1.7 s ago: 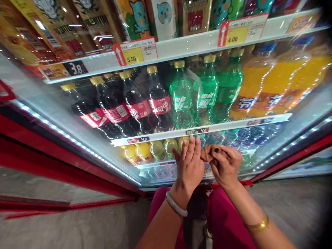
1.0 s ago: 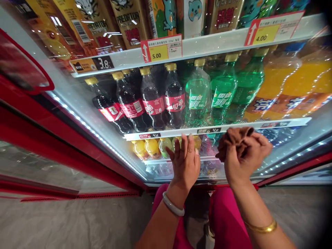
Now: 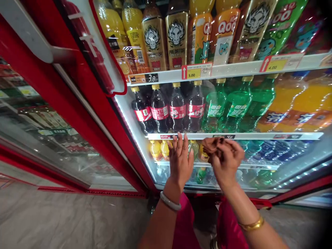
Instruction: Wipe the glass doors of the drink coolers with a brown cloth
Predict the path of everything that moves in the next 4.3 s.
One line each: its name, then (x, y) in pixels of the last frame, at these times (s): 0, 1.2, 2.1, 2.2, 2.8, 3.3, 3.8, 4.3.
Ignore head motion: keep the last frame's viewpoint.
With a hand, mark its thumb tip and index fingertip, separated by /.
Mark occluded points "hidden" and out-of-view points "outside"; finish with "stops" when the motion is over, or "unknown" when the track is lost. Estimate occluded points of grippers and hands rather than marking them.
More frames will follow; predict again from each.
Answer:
brown cloth: (214, 146) (185, 97) (157, 132) (163, 116) (166, 107) (188, 119) (203, 127) (207, 122)
left hand: (190, 151)/(185, 136) (154, 131)/(146, 112) (142, 131)/(135, 110) (142, 130)/(133, 109) (148, 130)/(140, 109) (172, 135)/(175, 117) (180, 135)/(186, 112) (188, 133)/(194, 110)
right hand: (215, 149)/(216, 143) (187, 106)/(186, 97) (164, 132)/(158, 129) (168, 119)/(165, 114) (171, 111)/(169, 106) (194, 123)/(193, 118) (212, 131)/(206, 126) (216, 126)/(212, 121)

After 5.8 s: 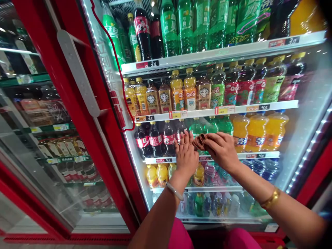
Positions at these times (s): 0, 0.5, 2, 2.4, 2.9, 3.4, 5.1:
brown cloth: (201, 142) (215, 139) (261, 134) (277, 117) (302, 111) (305, 102) outside
left hand: (192, 149)/(191, 132) (209, 150)/(208, 134) (253, 145)/(253, 127) (264, 142)/(264, 123) (273, 136)/(274, 116) (256, 123)/(259, 102) (263, 61)/(276, 25)
right hand: (207, 144)/(204, 141) (221, 142)/(220, 139) (262, 137)/(263, 132) (278, 121)/(280, 115) (301, 109)/(305, 104) (303, 98)/(303, 94) (324, 45)/outside

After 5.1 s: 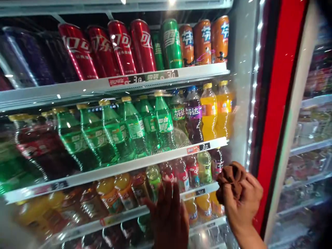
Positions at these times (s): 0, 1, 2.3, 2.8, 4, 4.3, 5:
brown cloth: (232, 180) (182, 180) (45, 206) outside (72, 175) (94, 140) (160, 150)
left hand: (178, 201)/(175, 185) (126, 207)/(115, 189) (49, 225)/(22, 209) (4, 217)/outside (49, 178)/(11, 157) (77, 168)/(43, 144) (138, 158)/(127, 129)
right hand: (223, 180)/(230, 175) (177, 184)/(181, 180) (50, 217)/(24, 220) outside (82, 178)/(61, 174) (101, 148)/(85, 140) (165, 152)/(159, 144)

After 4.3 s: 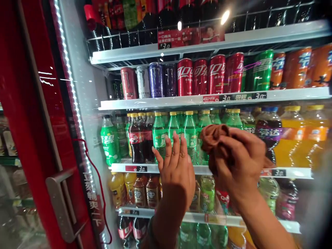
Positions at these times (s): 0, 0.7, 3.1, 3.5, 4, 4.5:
brown cloth: (217, 142) (266, 163) hidden (62, 134) (38, 101) (31, 81)
left hand: (185, 158)/(183, 137) (236, 164)/(241, 138) (133, 181)/(137, 160) (65, 154)/(64, 134) (49, 120)/(53, 101) (43, 101)/(45, 80)
right hand: (216, 148)/(218, 141) (265, 165)/(272, 158) unknown

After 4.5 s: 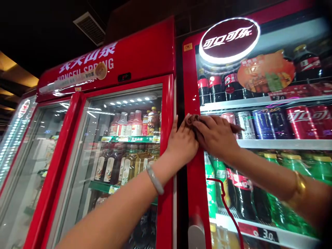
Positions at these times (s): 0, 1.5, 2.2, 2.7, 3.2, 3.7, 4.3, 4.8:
brown cloth: (198, 123) (208, 228) (201, 231) outside outside outside outside hidden
red-framed glass Coca-Cola cooler door: (265, 156) (265, 156) (265, 156) (265, 156) (265, 156) (265, 156) outside hidden
left hand: (195, 136)/(194, 121) outside/(194, 219) outside/(188, 241) outside outside outside outside unknown
right hand: (197, 131)/(193, 122) (207, 236)/(204, 220) outside/(201, 236) outside outside outside outside unknown

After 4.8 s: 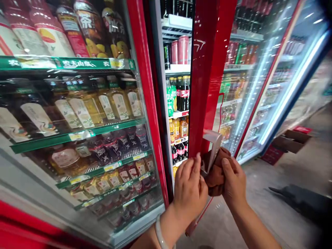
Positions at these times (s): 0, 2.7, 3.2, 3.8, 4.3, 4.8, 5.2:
red-framed glass Coca-Cola cooler door: (236, 104) outside outside outside stops
left hand: (200, 178)/(200, 155) outside outside outside unknown

